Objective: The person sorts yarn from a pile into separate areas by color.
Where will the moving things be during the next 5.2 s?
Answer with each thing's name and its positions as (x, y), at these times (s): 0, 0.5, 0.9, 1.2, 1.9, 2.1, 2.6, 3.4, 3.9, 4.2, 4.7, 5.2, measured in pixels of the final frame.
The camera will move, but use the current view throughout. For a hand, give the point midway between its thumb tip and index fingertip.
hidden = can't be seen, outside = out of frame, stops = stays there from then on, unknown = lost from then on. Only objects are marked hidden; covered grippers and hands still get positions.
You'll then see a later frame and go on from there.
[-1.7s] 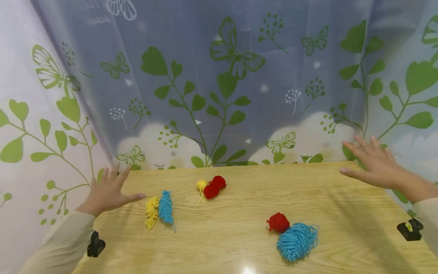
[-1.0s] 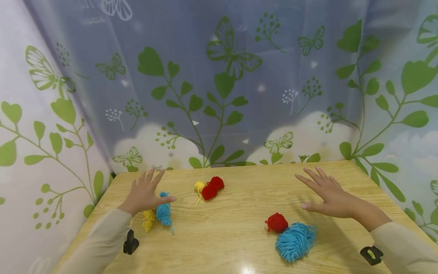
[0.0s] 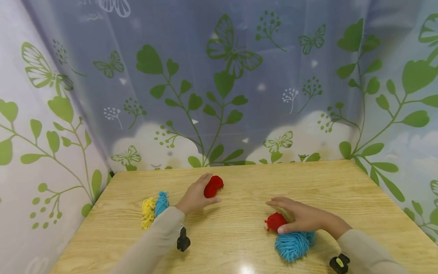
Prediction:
oblong red yarn skein: (214, 186) (217, 186) (218, 187) (218, 187) (219, 187) (220, 187) (220, 188) (220, 187) (224, 183) (235, 176) (250, 175) (255, 177)
small red yarn ball: (276, 222) (275, 222) (276, 222) (275, 222) (269, 177) stops
left hand: (216, 184) (218, 184) (219, 186) (218, 186) (219, 187) (219, 188) (219, 188) (219, 188) (224, 182) (235, 176) (249, 174) (253, 176)
right hand: (270, 211) (269, 215) (268, 217) (268, 217) (264, 173) (263, 168) (263, 170) stops

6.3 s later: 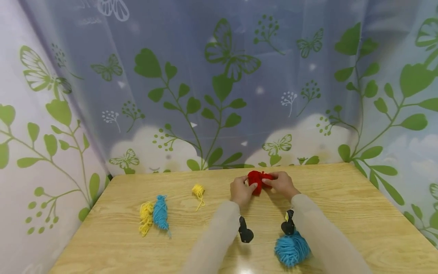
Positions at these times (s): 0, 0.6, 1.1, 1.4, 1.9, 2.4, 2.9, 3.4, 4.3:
left hand: (251, 178) (228, 170) (181, 179) (160, 194) (153, 209) (151, 211) stops
right hand: (263, 176) (263, 176) (262, 176) (263, 176) (263, 177) (263, 177) (263, 176) (250, 164) (205, 179)

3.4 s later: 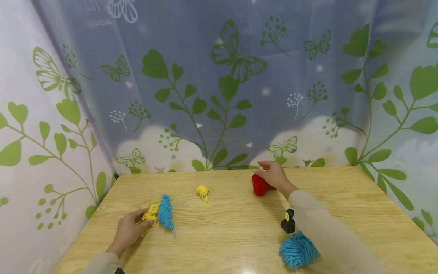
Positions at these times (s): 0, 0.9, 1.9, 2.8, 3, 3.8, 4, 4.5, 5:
loose yellow yarn bundle: (150, 216) (150, 217) (150, 216) (150, 216) (145, 214) (169, 185) (177, 183) (191, 190) (196, 193)
left hand: (156, 211) (156, 211) (155, 211) (153, 211) (148, 209) (171, 181) (180, 179) (193, 186) (197, 192)
right hand: (254, 165) (210, 179) (203, 185) stops

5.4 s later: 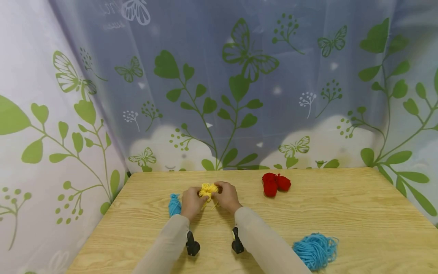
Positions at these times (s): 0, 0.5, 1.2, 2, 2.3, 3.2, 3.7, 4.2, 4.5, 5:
small blue yarn skein: (174, 205) (174, 205) (178, 210) (176, 214) stops
left hand: (208, 191) (197, 183) (178, 201) (178, 206) stops
right hand: (214, 185) (213, 185) (214, 186) (214, 186) (214, 183) (248, 172) (290, 203) (308, 231) (308, 236) (307, 237)

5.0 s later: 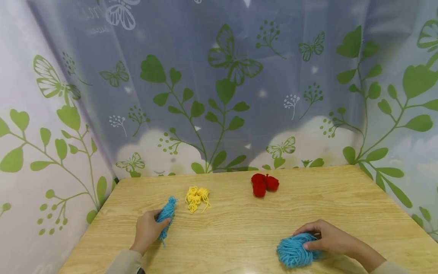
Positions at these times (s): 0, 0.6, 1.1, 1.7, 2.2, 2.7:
small blue yarn skein: (166, 217) (184, 198) (243, 201) (279, 224) (283, 228) (283, 228)
left hand: (169, 211) (187, 194) (243, 197) (276, 216) (278, 221) (278, 221)

